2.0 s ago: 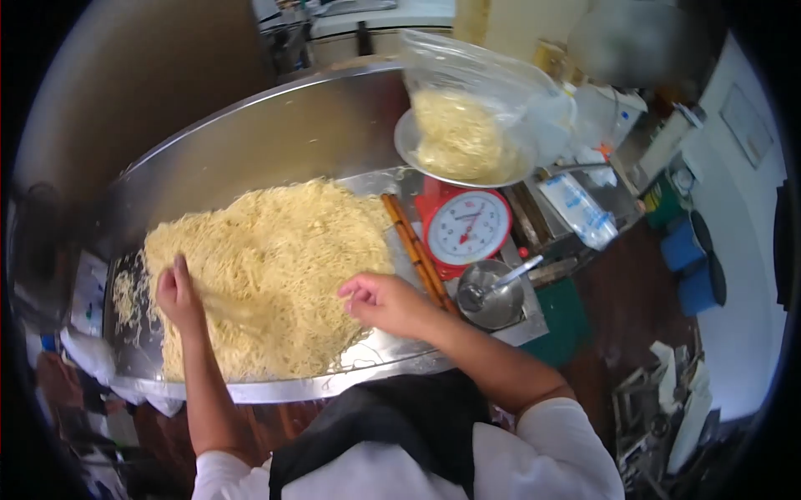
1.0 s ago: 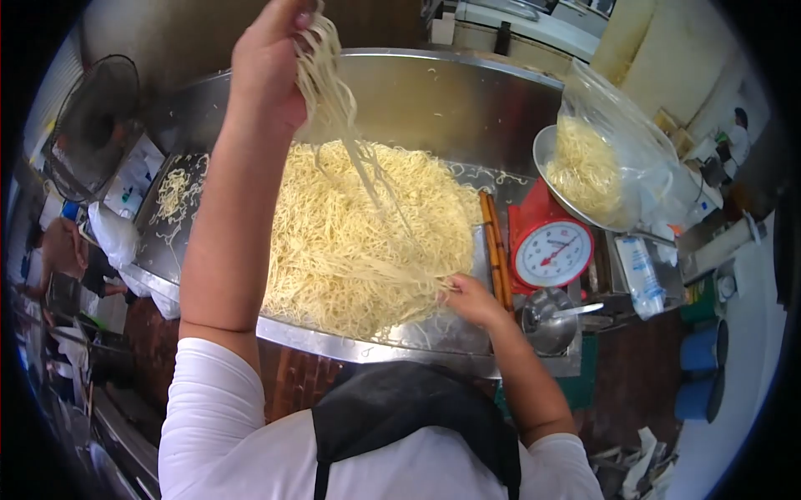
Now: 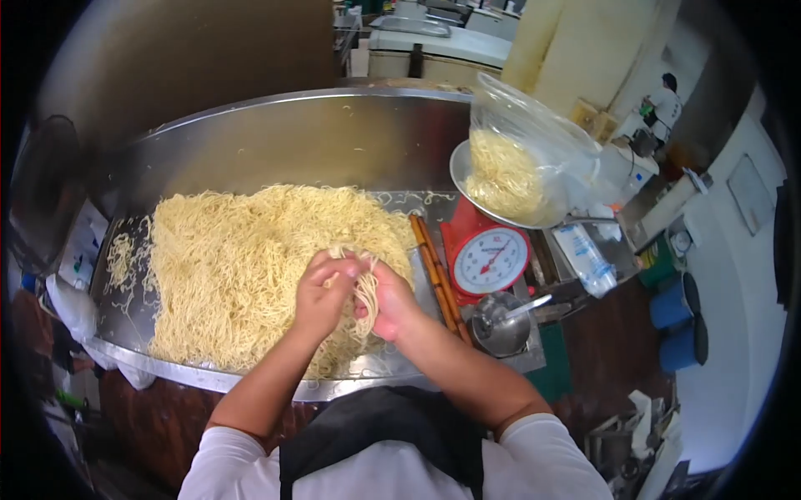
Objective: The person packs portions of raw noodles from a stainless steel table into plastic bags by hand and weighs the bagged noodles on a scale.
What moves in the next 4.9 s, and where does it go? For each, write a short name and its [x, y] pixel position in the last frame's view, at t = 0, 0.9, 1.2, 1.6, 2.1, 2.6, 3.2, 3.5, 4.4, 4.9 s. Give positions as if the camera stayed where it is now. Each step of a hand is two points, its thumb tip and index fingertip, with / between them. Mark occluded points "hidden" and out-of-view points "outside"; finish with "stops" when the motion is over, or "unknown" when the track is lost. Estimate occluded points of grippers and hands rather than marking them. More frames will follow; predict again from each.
clear plastic bag of noodles: [511, 162] [511, 162] [511, 162] [515, 169] [517, 174] [517, 176] [514, 177] [512, 180] [505, 174] [510, 166]
handful of noodles: [363, 290] [537, 129] [617, 35] [577, 62] [524, 152] hidden hidden hidden hidden hidden
left hand: [350, 270]/[362, 269] [314, 282]/[307, 272] [543, 148]/[527, 112] [517, 120]/[509, 123] [504, 126]/[495, 105] [511, 141]/[500, 102] [488, 136]/[470, 96] [505, 144]/[490, 105] [299, 330]/[288, 323] [224, 211]/[243, 214]
right hand: [368, 256]/[352, 267] [574, 71]/[554, 78] outside [583, 25]/[571, 28] [537, 137]/[527, 136] [500, 123]/[490, 106] [517, 141]/[510, 135] [499, 137]/[508, 132] [539, 147]/[537, 146] [334, 209]/[329, 188]

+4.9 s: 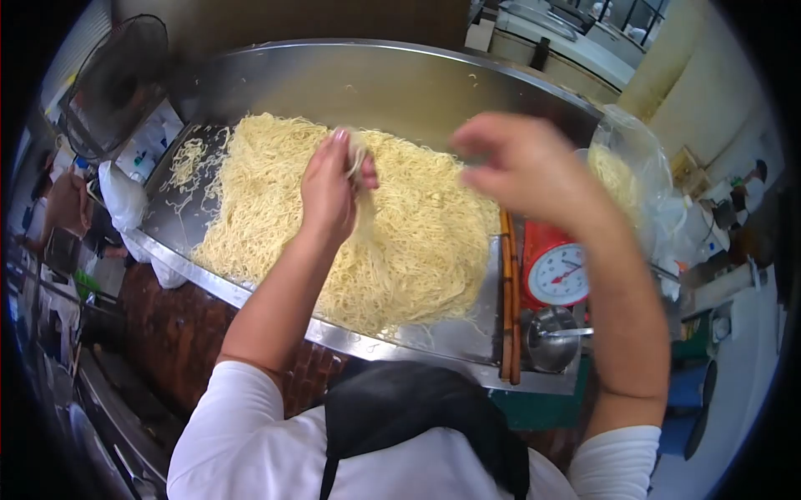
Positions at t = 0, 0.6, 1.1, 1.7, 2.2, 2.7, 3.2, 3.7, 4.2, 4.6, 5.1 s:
clear plastic bag of noodles: [621, 181] [621, 181] [621, 181] [621, 181] [621, 181] [621, 181] [623, 196] [629, 200] [627, 195] [629, 197] [623, 191]
handful of noodles: [359, 175] [301, 77] [304, 45] [436, 209] [525, 210] [718, 115] [678, 113] [636, 150] hidden hidden hidden
left hand: [338, 134]/[359, 144] [263, 30]/[279, 41] [278, 5]/[301, 25] [429, 188]/[436, 169] [426, 244]/[424, 255] [649, 177]/[624, 182] [646, 159]/[630, 162] [642, 157]/[634, 158] [639, 146]/[623, 152] [630, 123]/[607, 129] [525, 156]/[504, 154]
right hand: [472, 169]/[470, 147] [439, 281]/[436, 279] [457, 266]/[462, 250] [458, 169]/[417, 172] [538, 160]/[519, 178] [729, 74]/[714, 81] [688, 82]/[677, 88] [633, 121]/[626, 128] [660, 134]/[655, 128] [671, 156]/[670, 147] [685, 147]/[681, 138]

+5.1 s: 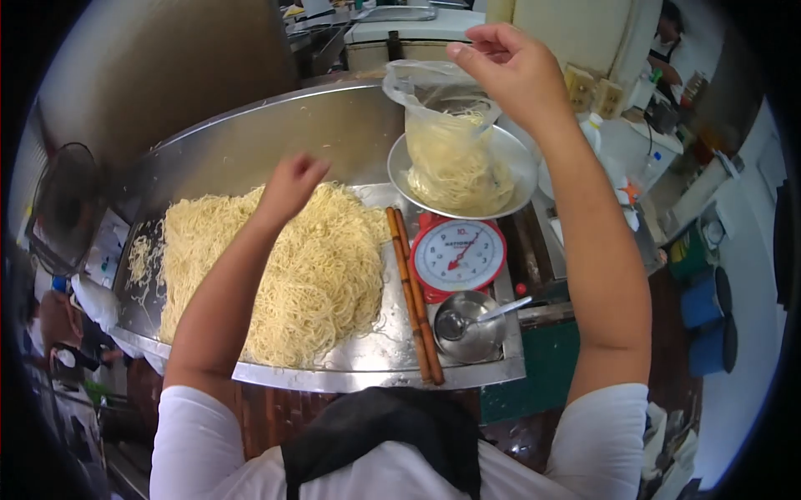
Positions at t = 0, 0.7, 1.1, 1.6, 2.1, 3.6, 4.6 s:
handful of noodles: hidden [200, 224] [119, 185] [102, 173] [255, 255] [284, 290] outside
left hand: [325, 167]/[317, 172] [189, 208]/[201, 210] [93, 145]/[102, 137] [72, 140]/[78, 128] [244, 236]/[252, 228] [279, 279]/[277, 273] [424, 98]/[418, 113]
right hand: [450, 54]/[466, 48] [231, 215]/[232, 194] [220, 273]/[234, 279] [348, 291]/[346, 292] [264, 282]/[276, 281] [281, 293]/[287, 256] outside

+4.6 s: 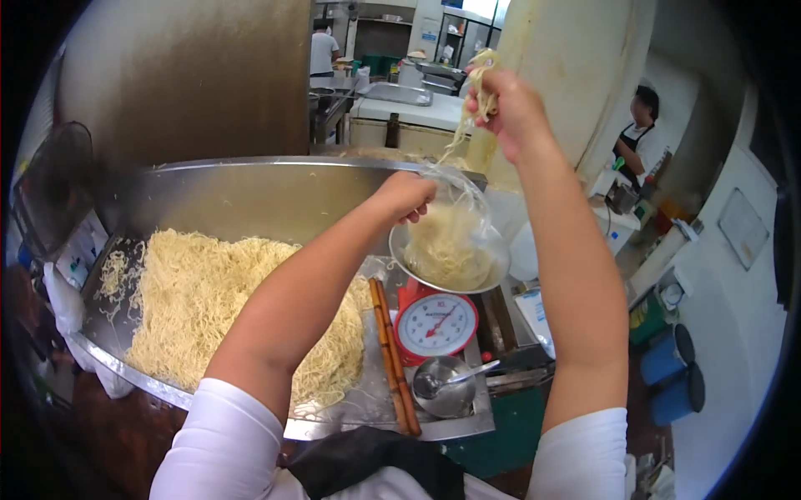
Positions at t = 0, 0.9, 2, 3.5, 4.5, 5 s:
clear plastic bag of noodles: [448, 235] [448, 235] [446, 217] [313, 396] [311, 398] [324, 401]
left hand: [435, 193]/[428, 204] [417, 198]/[403, 196] [364, 160]/[365, 166] [281, 385]/[286, 361] [312, 371]/[322, 363] [331, 401]/[329, 374]
right hand: [479, 75]/[470, 75] [460, 156]/[460, 145] [497, 140]/[487, 133] [314, 394]/[322, 373] [312, 360]/[304, 371] [318, 383]/[313, 390]

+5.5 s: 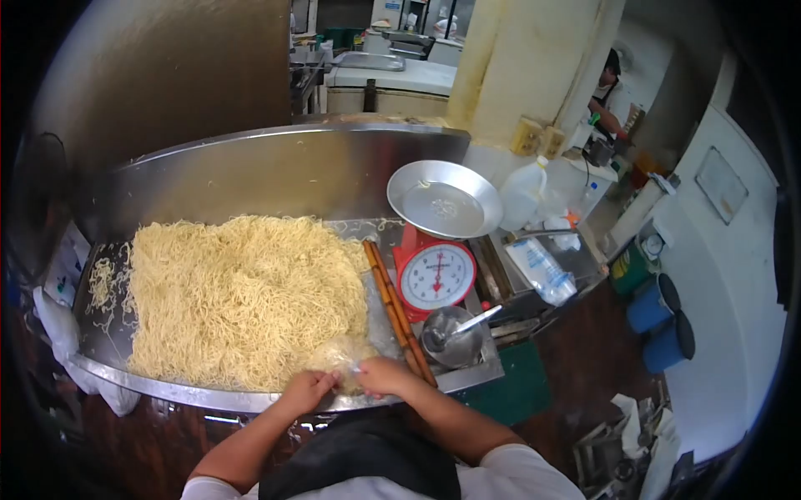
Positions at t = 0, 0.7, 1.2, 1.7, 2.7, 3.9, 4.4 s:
clear plastic bag of noodles: [342, 364] [340, 373] [338, 376] [328, 376] [358, 374] hidden hidden
left hand: [338, 385]/[334, 381] [334, 358]/[335, 354] [333, 370]/[336, 361] [324, 370]/[322, 374] [347, 373]/[338, 368] unknown
right hand: [353, 381]/[364, 387] [346, 346]/[341, 348] [337, 355]/[337, 341] [331, 369]/[326, 354] [345, 377]/[346, 380] outside [178, 466]/[178, 461]

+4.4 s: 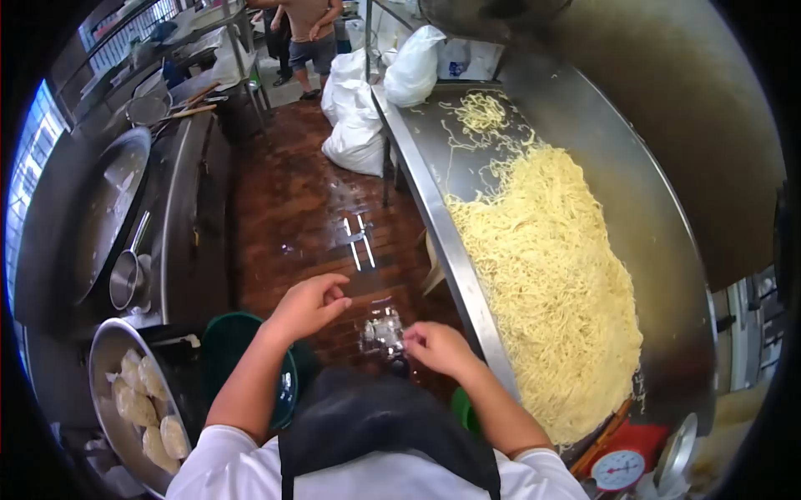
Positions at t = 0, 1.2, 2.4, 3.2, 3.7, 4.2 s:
empty clear plastic bag: hidden [415, 10] [505, 142] [453, 137] [402, 124] [409, 126]
left hand: [345, 304]/[344, 284] [405, 11]/[407, 12] [477, 118]/[505, 134] [437, 110]/[443, 119] [422, 124]/[421, 132] [430, 125]/[428, 126]
right hand: [407, 346]/[411, 340] [464, 189]/[465, 191] [531, 152]/[525, 148] [515, 136]/[514, 140] [513, 119]/[516, 117] [532, 169]/[545, 169]

